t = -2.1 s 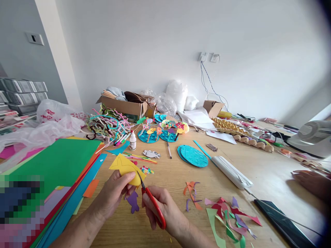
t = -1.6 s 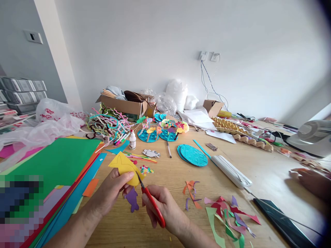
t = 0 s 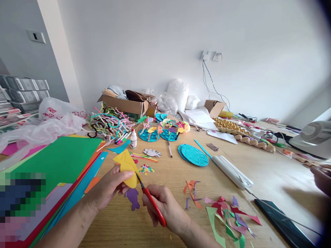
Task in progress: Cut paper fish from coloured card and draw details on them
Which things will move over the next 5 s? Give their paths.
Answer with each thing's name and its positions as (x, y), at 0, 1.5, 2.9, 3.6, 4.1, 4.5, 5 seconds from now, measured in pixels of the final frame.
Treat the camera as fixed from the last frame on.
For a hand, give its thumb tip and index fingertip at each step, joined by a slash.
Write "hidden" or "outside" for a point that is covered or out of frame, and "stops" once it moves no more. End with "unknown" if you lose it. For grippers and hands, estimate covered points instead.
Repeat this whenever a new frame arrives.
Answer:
yellow card fish: (128, 167) (128, 169) (130, 171) (131, 172) (130, 172) stops
left hand: (134, 171)/(129, 179) (135, 172)/(130, 181) (137, 173)/(131, 184) stops

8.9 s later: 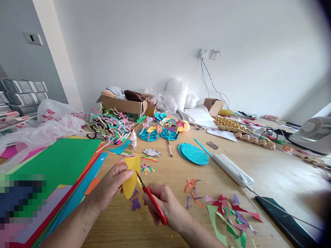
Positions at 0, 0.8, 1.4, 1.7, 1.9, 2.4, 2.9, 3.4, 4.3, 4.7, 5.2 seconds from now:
yellow card fish: (130, 177) (131, 178) (131, 182) (130, 181) (131, 181) (132, 181) (132, 182) (132, 182) (136, 181) (135, 177) (139, 178)
left hand: (136, 170)/(130, 182) (135, 170)/(130, 182) (136, 173)/(134, 182) (136, 170)/(131, 180) (137, 170)/(133, 180) (136, 170)/(133, 181) (136, 170)/(133, 180) (136, 170)/(132, 180) (141, 171)/(142, 172) (139, 168)/(138, 172) (141, 171)/(141, 166)
right hand: (141, 194)/(144, 208) (141, 193)/(144, 208) (141, 194)/(145, 208) (140, 194)/(147, 208) (141, 193)/(146, 207) (141, 193)/(146, 207) (140, 194)/(146, 207) (141, 193)/(148, 207) (142, 188)/(143, 206) (142, 187)/(143, 206) (144, 186)/(142, 204)

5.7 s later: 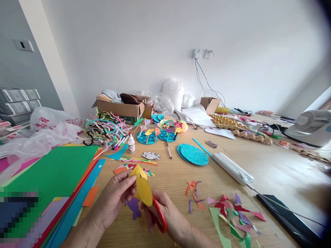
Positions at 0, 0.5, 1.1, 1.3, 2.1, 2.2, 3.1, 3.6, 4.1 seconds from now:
red-handled scissors: (155, 205) (154, 207) (154, 208) (154, 209) (154, 209) (154, 209) (155, 212) (155, 213) (157, 219)
yellow card fish: (143, 186) (144, 187) (145, 186) (145, 186) (146, 187) (146, 187) (147, 191) (147, 191) (146, 196)
left hand: (139, 176)/(139, 180) (142, 178)/(138, 183) (143, 178)/(137, 187) (142, 177)/(137, 188) (141, 178)/(137, 187) (141, 178)/(137, 186) (141, 181)/(136, 190) stops
right hand: (141, 193)/(142, 211) (141, 197)/(139, 215) (141, 198)/(142, 215) (141, 197)/(140, 216) (140, 201)/(146, 214) (140, 201)/(146, 215) (139, 201)/(149, 218) (140, 203)/(146, 215) (139, 206)/(143, 214)

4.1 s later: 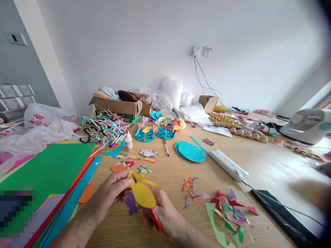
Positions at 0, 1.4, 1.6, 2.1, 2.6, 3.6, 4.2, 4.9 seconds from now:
red-handled scissors: (153, 214) (151, 223) (157, 192) (159, 179) (153, 187) (160, 179) (145, 201) (145, 202)
yellow card fish: (142, 192) (139, 203) (135, 203) (140, 208) (142, 221) (128, 183) (108, 173) (113, 178)
yellow card offcut: hidden (141, 182) (139, 183) (146, 193) (145, 193) (148, 202) (156, 184) (156, 184)
left hand: (135, 178)/(131, 187) (137, 183)/(133, 192) (134, 182)/(126, 191) (140, 200)/(141, 203) (137, 209)/(139, 210) (146, 183)/(140, 194) (128, 168)/(124, 177) (134, 173)/(130, 172)
right hand: (135, 202)/(140, 210) (134, 199)/(137, 213) (150, 183)/(148, 201) (144, 190)/(151, 182) (141, 200)/(148, 188) (145, 184)/(152, 179) (135, 197)/(140, 210) (134, 194)/(139, 209)

